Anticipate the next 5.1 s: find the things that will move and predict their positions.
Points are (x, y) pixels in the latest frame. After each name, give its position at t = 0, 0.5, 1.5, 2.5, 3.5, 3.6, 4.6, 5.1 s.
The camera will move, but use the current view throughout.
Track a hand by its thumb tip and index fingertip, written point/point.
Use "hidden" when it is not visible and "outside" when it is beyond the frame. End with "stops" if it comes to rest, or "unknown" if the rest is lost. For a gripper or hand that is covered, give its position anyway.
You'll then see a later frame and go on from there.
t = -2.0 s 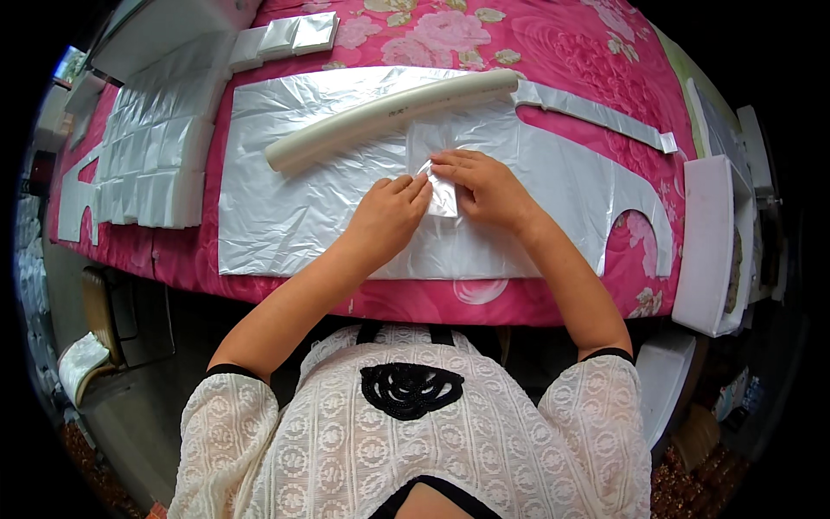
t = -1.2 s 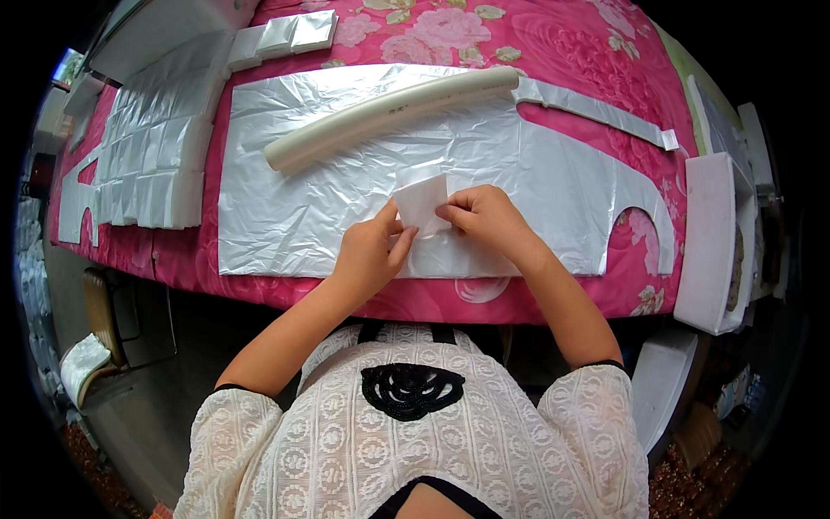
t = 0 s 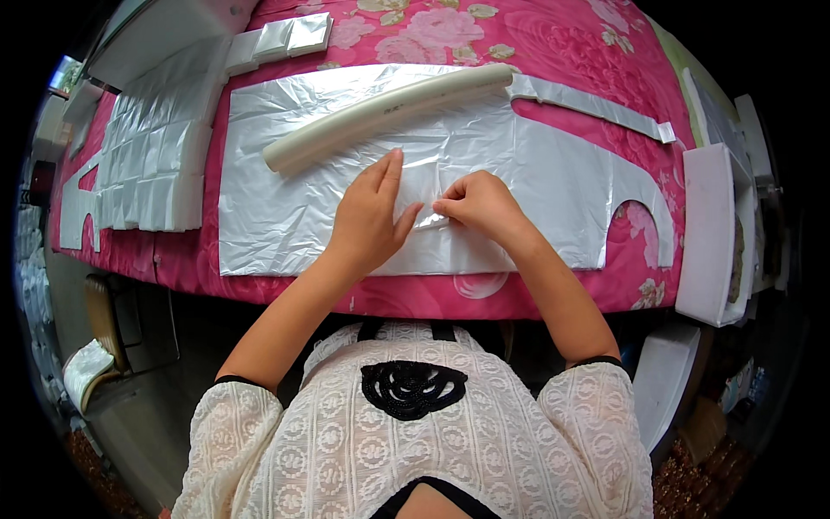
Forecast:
white plastic pipe: (385, 110) (385, 110) (385, 110) (432, 150) (491, 198) stops
thin plastic apron: (419, 196) (421, 209) (335, 269) (398, 16) stops
thin plastic apron: hidden hidden hidden (427, 174) (514, 183) (519, 185) (426, 212) (449, 186)
left hand: (416, 207)/(391, 148) (452, 237)/(417, 162) (320, 290)/(316, 268) (402, 249)/(392, 187) (504, 232)/(499, 177) (510, 228)/(499, 177) (414, 234)/(409, 231) (377, 202)/(377, 206)
right hand: (438, 206)/(448, 211) (447, 221)/(457, 217) (356, 251)/(357, 241) (486, 213)/(494, 173) (589, 201)/(598, 202) (565, 202)/(575, 201) (428, 249)/(430, 241) (687, 217)/(687, 216)

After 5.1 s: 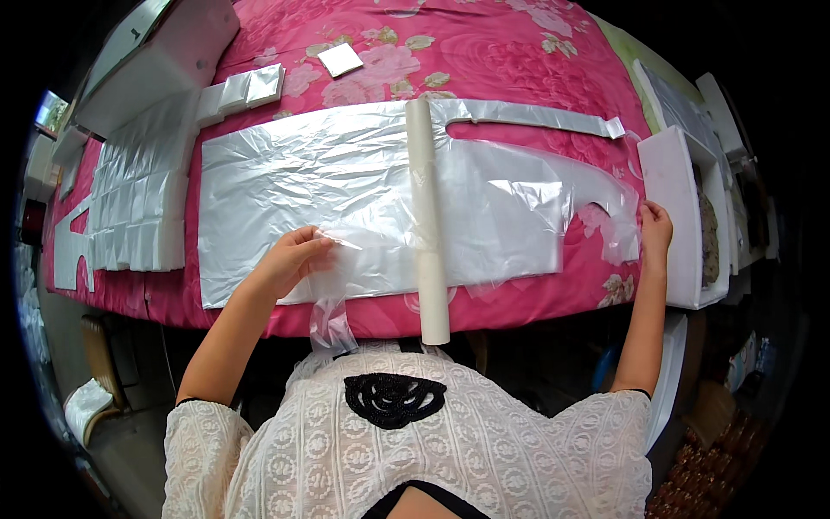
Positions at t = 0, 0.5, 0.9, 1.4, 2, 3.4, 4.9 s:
white plastic pipe: (427, 221) (427, 221) (436, 223) (438, 227) (435, 225) (446, 221) (234, 227)
thin plastic apron: (389, 214) (340, 215) (328, 214) (341, 207) (343, 202) (324, 206) (217, 214)
left hand: (328, 237)/(329, 241) (264, 225)/(266, 232) (219, 218)/(216, 210) (417, 226)/(415, 185) (416, 231)/(413, 191) (331, 320)/(321, 270) (243, 358)/(256, 310)
right hand: (642, 203)/(643, 201) (425, 327)/(446, 321) (445, 327)/(464, 323) (444, 334)/(463, 330) (461, 102)/(445, 109) (459, 258)/(446, 211) (183, 203)/(207, 179)

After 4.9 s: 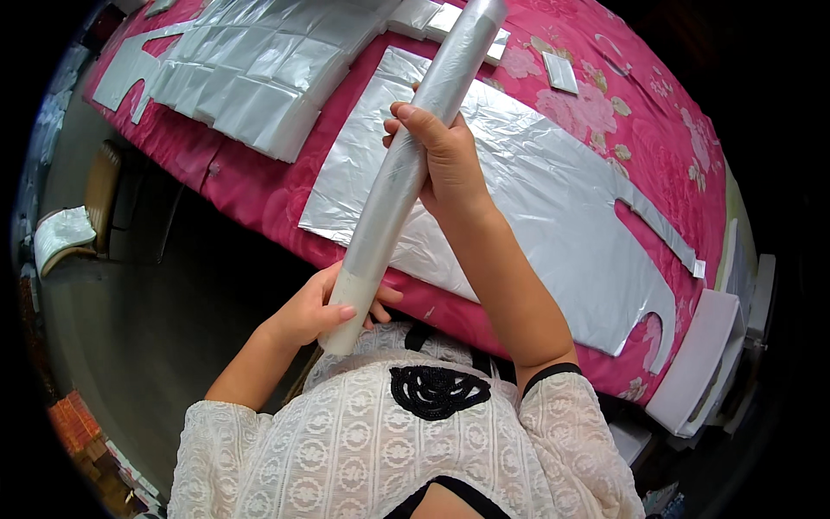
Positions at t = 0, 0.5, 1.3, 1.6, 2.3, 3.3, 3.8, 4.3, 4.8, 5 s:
white plastic pipe: (409, 162) (474, 204) (435, 262) (431, 264) (485, 294) (540, 246) (522, 282) (550, 157) (555, 166) (555, 166)
thin plastic apron: (418, 143) (490, 192) (467, 244) (476, 238) (523, 226) (512, 245) (505, 234) (500, 243) (498, 275) (497, 270)
left hand: (360, 318)/(381, 262) (432, 307)/(442, 283) (394, 322)/(393, 317) (388, 329)/(386, 319) (404, 300)/(422, 267) (467, 346)/(495, 293) (457, 334)/(494, 307) (454, 335)/(490, 319) (444, 345)/(486, 330) (451, 305)/(496, 277)
right hand: (400, 106)/(412, 94) (484, 166)/(484, 147) (541, 179)/(536, 186) (546, 182)/(545, 186) (600, 182)/(596, 183) (550, 266)/(560, 237) (531, 296)/(538, 265) (557, 169)/(562, 141) (501, 307)/(492, 280) (503, 296)/(498, 277)

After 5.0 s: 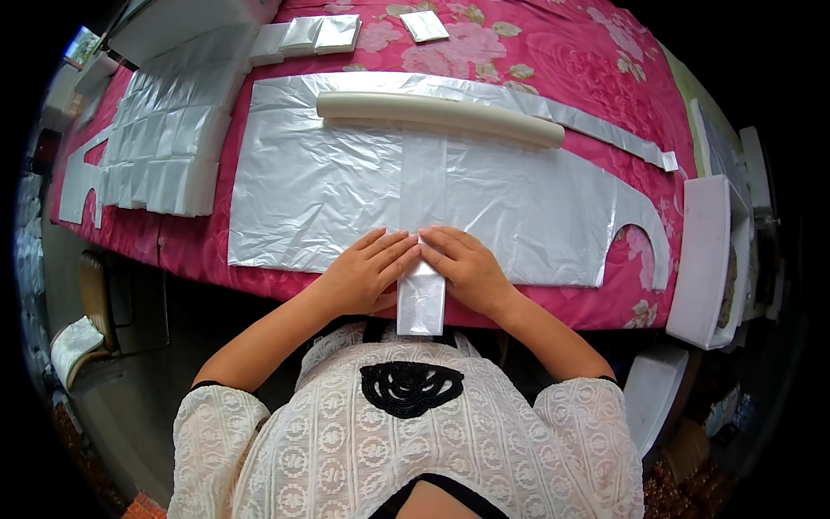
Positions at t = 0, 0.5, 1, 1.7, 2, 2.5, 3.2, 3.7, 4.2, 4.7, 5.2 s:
thin plastic apron: (421, 240) (423, 192) (426, 201) (430, 194) (424, 266) (420, 231) (426, 233) (416, 225) (337, 307) (426, 24) (434, 25)
left hand: (391, 290)/(419, 248) (394, 211)/(393, 181) (428, 256)/(420, 200) (405, 231)/(420, 201) (395, 299)/(418, 266) (403, 248)/(397, 212) (448, 261)/(422, 188) (380, 258)/(388, 244) (341, 313)/(346, 310) (329, 264)/(331, 243) (342, 260)/(344, 236)
right hand: (439, 265)/(424, 247) (438, 211)/(440, 226) (438, 223)/(449, 193) (453, 204)/(433, 188) (443, 270)/(426, 258) (436, 231)/(439, 239) (434, 229)/(445, 240) (405, 227)/(408, 185) (330, 309)/(317, 284) (439, 26)/(445, 32) (487, 136)/(488, 105)

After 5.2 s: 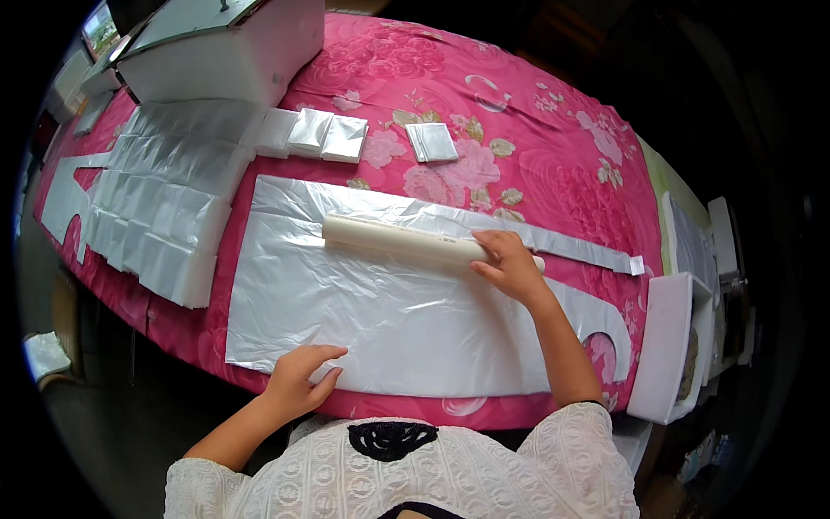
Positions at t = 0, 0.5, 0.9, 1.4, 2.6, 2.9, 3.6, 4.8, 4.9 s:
white plastic pipe: (434, 247) (444, 313) (466, 327) (480, 336) (481, 335) (480, 334) (482, 335) (470, 334) (459, 334)
thin plastic apron: (409, 298) (409, 298) (452, 290) (468, 304) (410, 310) (401, 296) (401, 288) (370, 296) (362, 295)
left hand: (338, 373)/(342, 353) (446, 360)/(451, 304) (466, 367)/(472, 309) (486, 371)/(488, 321) (396, 306)/(421, 280) (462, 342)/(471, 302) (462, 348)/(470, 305) (329, 403)/(324, 364) (325, 401)/(318, 361)
right hand: (473, 261)/(477, 229) (465, 354)/(471, 324) (613, 324)/(618, 314) (579, 329)/(585, 328) (466, 420)/(477, 421) (466, 416)/(477, 419) (579, 230)/(575, 224) (446, 381)/(439, 337) (424, 387)/(413, 345)

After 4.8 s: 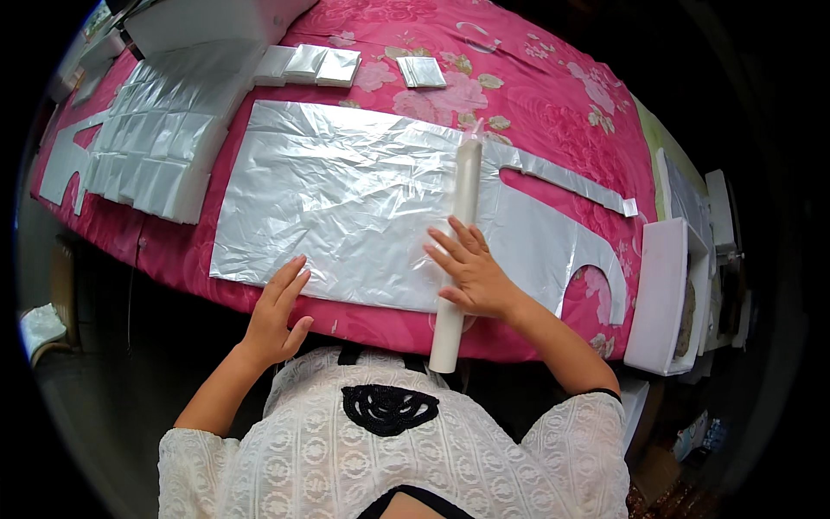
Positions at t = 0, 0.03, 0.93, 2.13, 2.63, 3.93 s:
white plastic pipe: (458, 253) (447, 252) (250, 215) (354, 278) (340, 289) (389, 239)
thin plastic apron: (357, 208) (349, 206) (245, 193) (380, 253) (366, 262) (409, 214)
left hand: (310, 319)/(306, 273) (305, 315)/(300, 269) (261, 333)/(224, 289) (315, 337)/(321, 341) (307, 355)/(316, 349) (393, 336)/(402, 277)
right hand: (433, 297)/(425, 252) (410, 302)/(399, 259) (226, 212)/(238, 159) (451, 163)/(456, 160) (434, 185)/(433, 188) (434, 192)/(443, 160)

